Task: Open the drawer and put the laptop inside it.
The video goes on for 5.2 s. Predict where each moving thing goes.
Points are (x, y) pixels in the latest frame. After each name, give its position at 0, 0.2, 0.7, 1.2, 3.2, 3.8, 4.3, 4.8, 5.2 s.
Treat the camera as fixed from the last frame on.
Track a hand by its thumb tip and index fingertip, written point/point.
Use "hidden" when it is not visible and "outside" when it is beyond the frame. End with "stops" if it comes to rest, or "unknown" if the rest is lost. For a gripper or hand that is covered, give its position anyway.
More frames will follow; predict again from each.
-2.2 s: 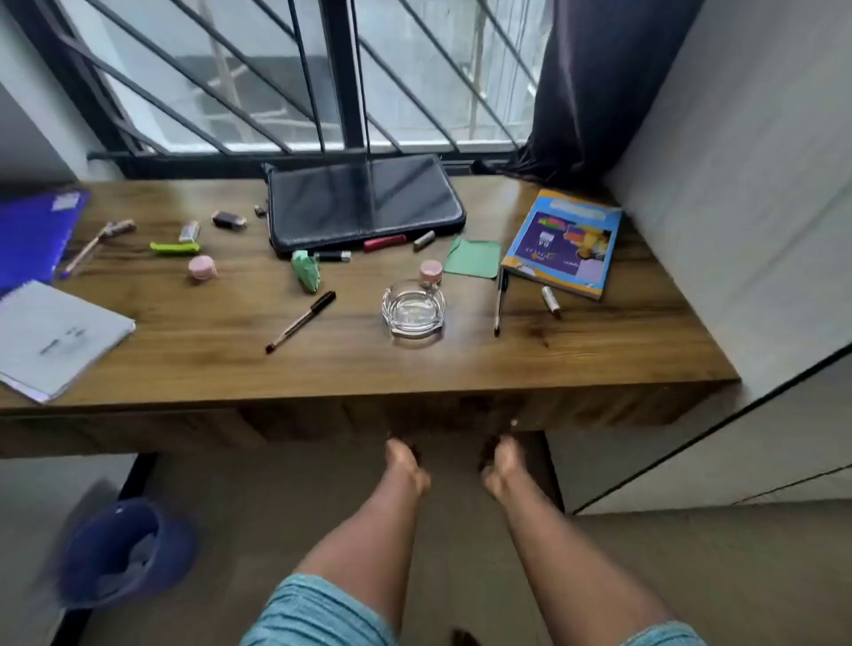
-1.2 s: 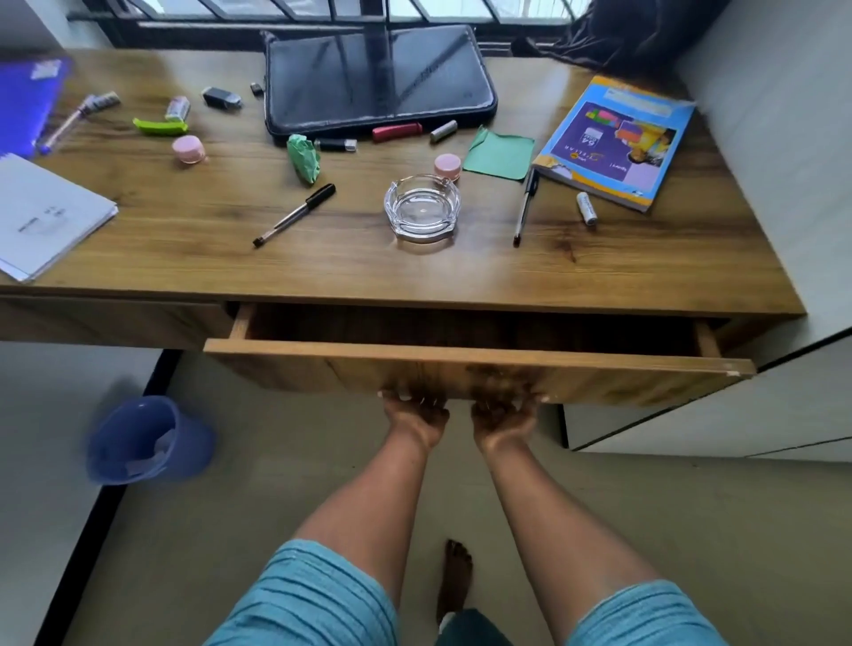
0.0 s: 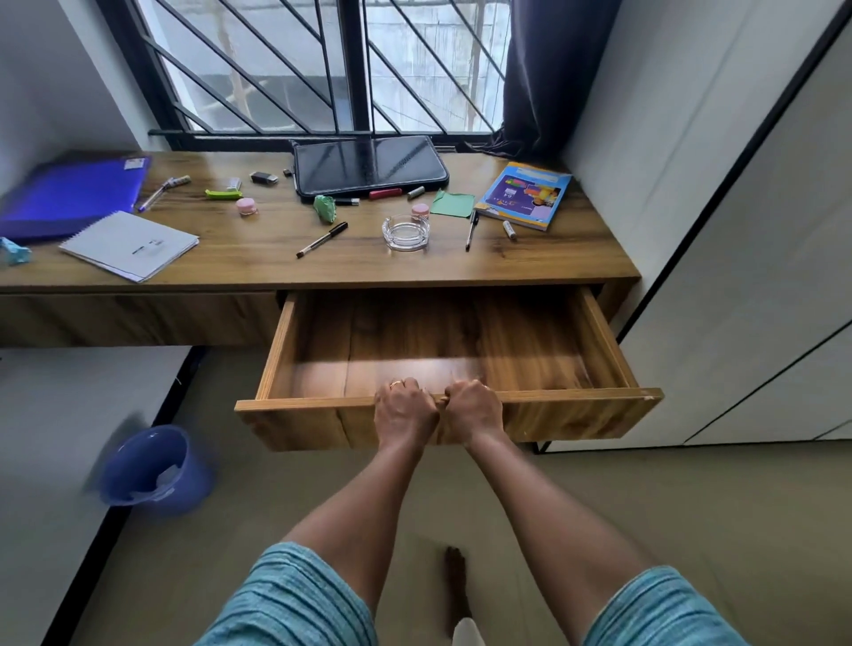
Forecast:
wooden desk drawer: (446, 369) (447, 388) (452, 417) (457, 424) (444, 328) stops
black laptop case: (369, 165) (369, 165) (369, 165) (369, 165) (358, 162) hidden hidden (348, 132) (316, 106)
left hand: (423, 386)/(415, 390) (423, 421)/(415, 423) (422, 487)/(412, 489) (425, 518)/(413, 513) (285, 143)/(291, 154) unknown
right hand: (455, 380)/(450, 401) (463, 414)/(458, 433) (468, 486)/(464, 490) (455, 512)/(453, 515) (340, 159)/(347, 174) unknown

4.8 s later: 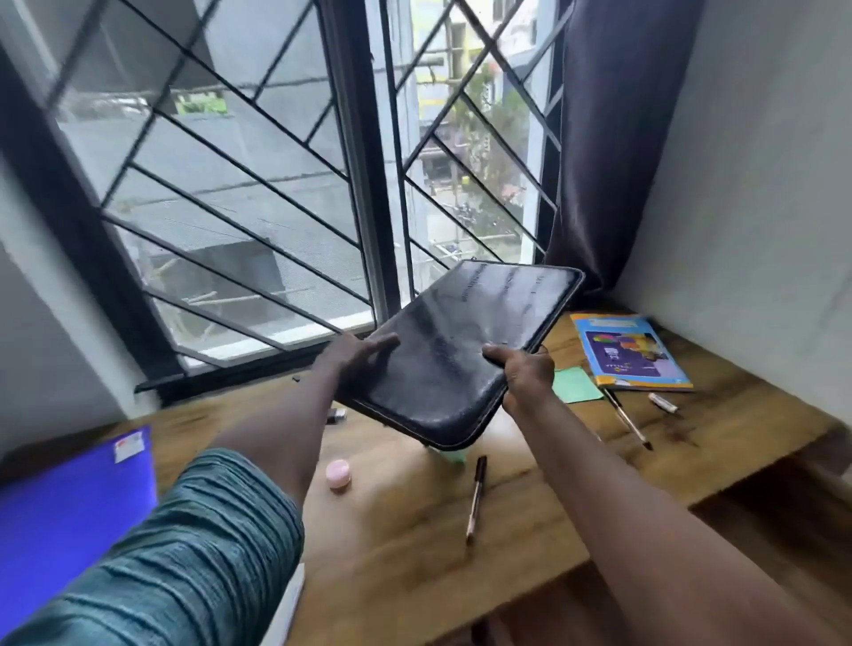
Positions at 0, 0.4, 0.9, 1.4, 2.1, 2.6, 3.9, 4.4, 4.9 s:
black laptop case: (459, 346) (492, 367) (640, 507) outside hidden outside outside outside hidden
left hand: (396, 340)/(390, 353) (388, 429)/(372, 429) (541, 500)/(482, 483) outside outside outside outside outside outside
right hand: (470, 346)/(497, 346) (523, 371)/(553, 337) (659, 470)/(657, 425) outside outside outside outside outside outside

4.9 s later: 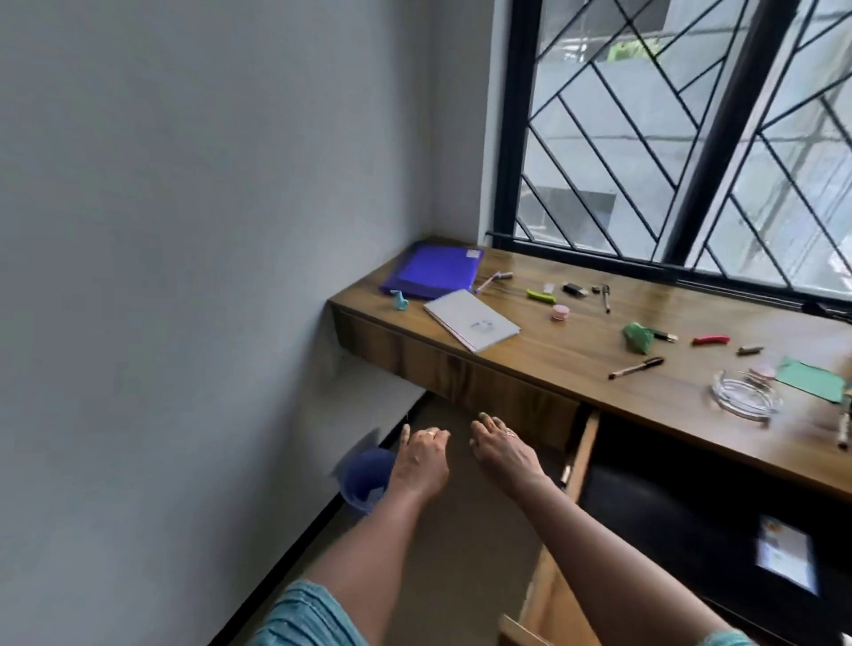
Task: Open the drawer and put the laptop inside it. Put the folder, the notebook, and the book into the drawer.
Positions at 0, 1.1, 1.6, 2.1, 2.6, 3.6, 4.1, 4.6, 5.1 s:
purple plastic folder: (435, 269) (435, 269) (437, 262) (434, 202) (465, 230) (639, 471) (759, 606) (717, 572) (702, 541)
right hand: (472, 435)/(473, 420) (417, 279)/(421, 277) (389, 271)/(408, 265) (434, 213)/(437, 209) (488, 199)/(487, 188) (729, 468)/(737, 453) outside outside outside

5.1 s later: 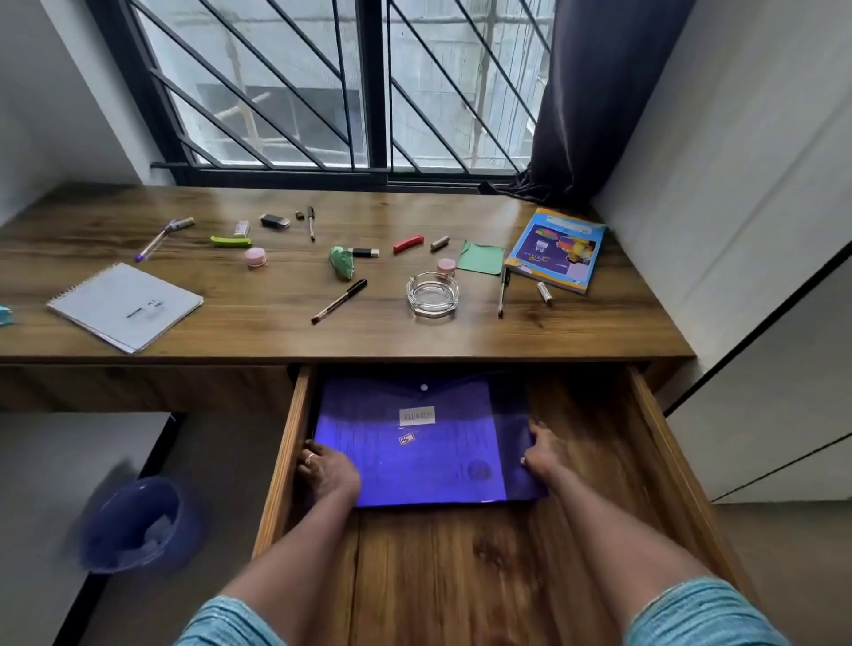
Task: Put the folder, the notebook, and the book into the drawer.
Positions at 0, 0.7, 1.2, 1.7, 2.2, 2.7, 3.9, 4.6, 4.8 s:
purple plastic folder: (426, 442) (420, 439) (417, 423) stops
spiral notebook, white and black covers: (126, 306) (126, 306) (126, 306) (126, 306) (125, 305) (129, 327) (360, 335) (569, 450) (577, 455)
left hand: (324, 465)/(300, 441) (352, 441)/(323, 423) (314, 423)/(313, 386) (102, 390)/(106, 360) (94, 334)/(88, 331) (85, 336)/(86, 357) (326, 363)/(333, 351) (550, 466)/(554, 455) (557, 462)/(556, 463)
right hand: (529, 453)/(530, 421) (528, 434)/(524, 410) (449, 390)/(432, 387) (221, 347)/(219, 341) (142, 319)/(178, 296) (128, 353)/(171, 315) (385, 375)/(389, 361) (618, 498)/(621, 486) (631, 492)/(638, 472)

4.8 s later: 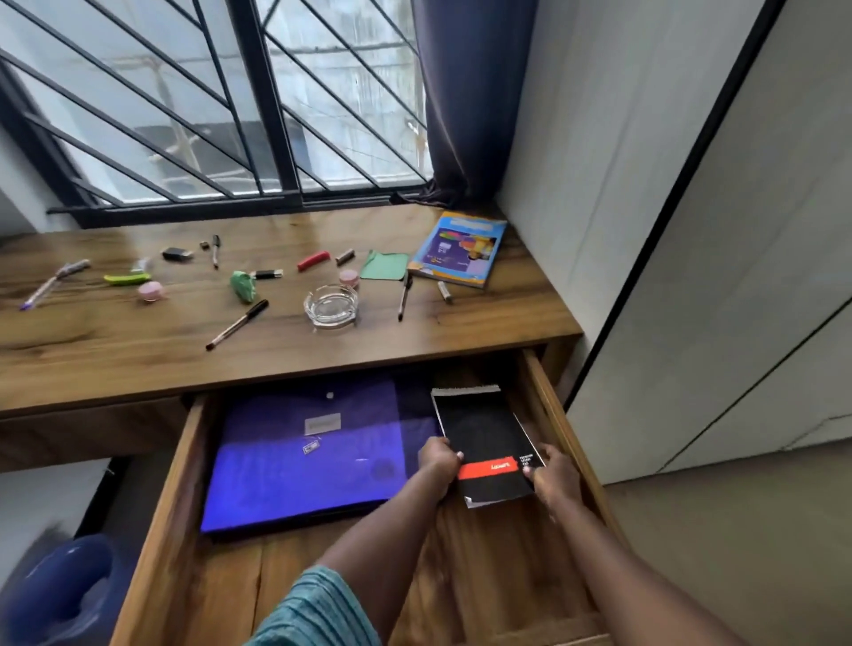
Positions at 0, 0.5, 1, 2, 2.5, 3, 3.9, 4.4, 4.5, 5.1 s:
spiral notebook, white and black covers: (485, 444) (483, 428) (486, 417) stops
colourful blue and orange book: (459, 248) (459, 248) (459, 248) (452, 261) (449, 239) (437, 212) (426, 467) (452, 539) (449, 541) (459, 539)
left hand: (460, 453)/(461, 455) (482, 463)/(449, 429) (456, 417)/(464, 415) (420, 251)/(411, 249) (435, 216)/(430, 210) (390, 190)/(407, 164) (316, 490)/(327, 508) (373, 575)/(383, 582) (370, 574)/(368, 570) (383, 569)/(363, 555)
right hand: (526, 471)/(536, 450) (520, 470)/(527, 435) (523, 413)/(521, 410) (477, 242)/(480, 239) (484, 247)/(481, 243) (545, 124)/(502, 169) (512, 500)/(495, 485) (515, 557)/(535, 532) (524, 554)/(534, 545) (546, 528)/(558, 504)

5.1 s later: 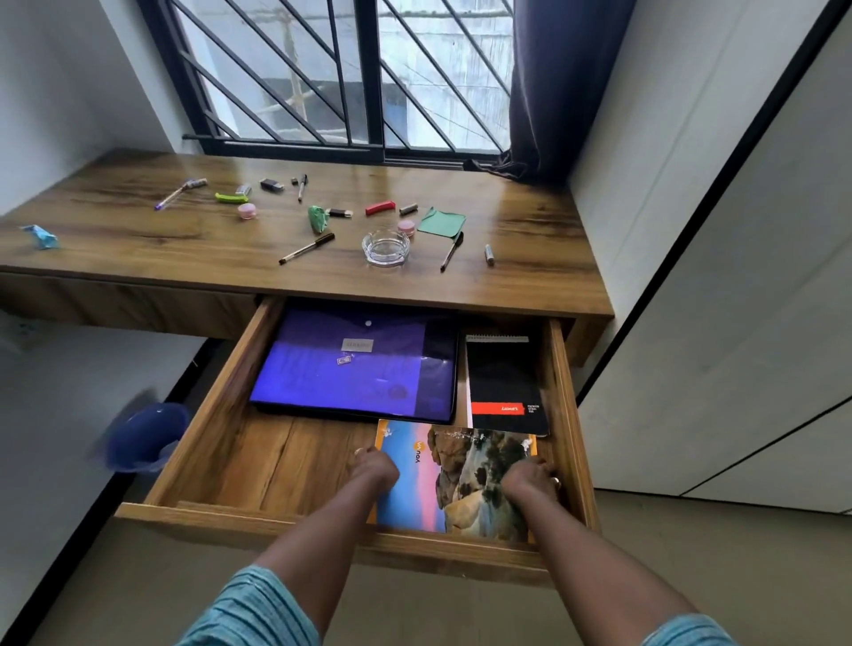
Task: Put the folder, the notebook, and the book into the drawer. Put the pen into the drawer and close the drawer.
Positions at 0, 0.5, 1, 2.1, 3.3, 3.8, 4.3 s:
black-capped ballpoint pen: (306, 248) (306, 248) (306, 248) (306, 242) (249, 450) (250, 453) (243, 452)
black-capped ballpoint pen: (451, 252) (451, 252) (451, 252) (447, 249) (275, 453) stops
left hand: (378, 462)/(366, 451) (379, 416)/(367, 405) (286, 327)/(291, 318) (290, 246)/(294, 251) (235, 447)/(245, 446) (252, 449)/(261, 456) (240, 440)/(250, 447)
right hand: (526, 472)/(545, 459) (466, 411)/(481, 397) (414, 317)/(428, 311) (450, 239)/(450, 255) (282, 450)/(256, 467) (261, 451)/(239, 464) (266, 443)/(246, 457)

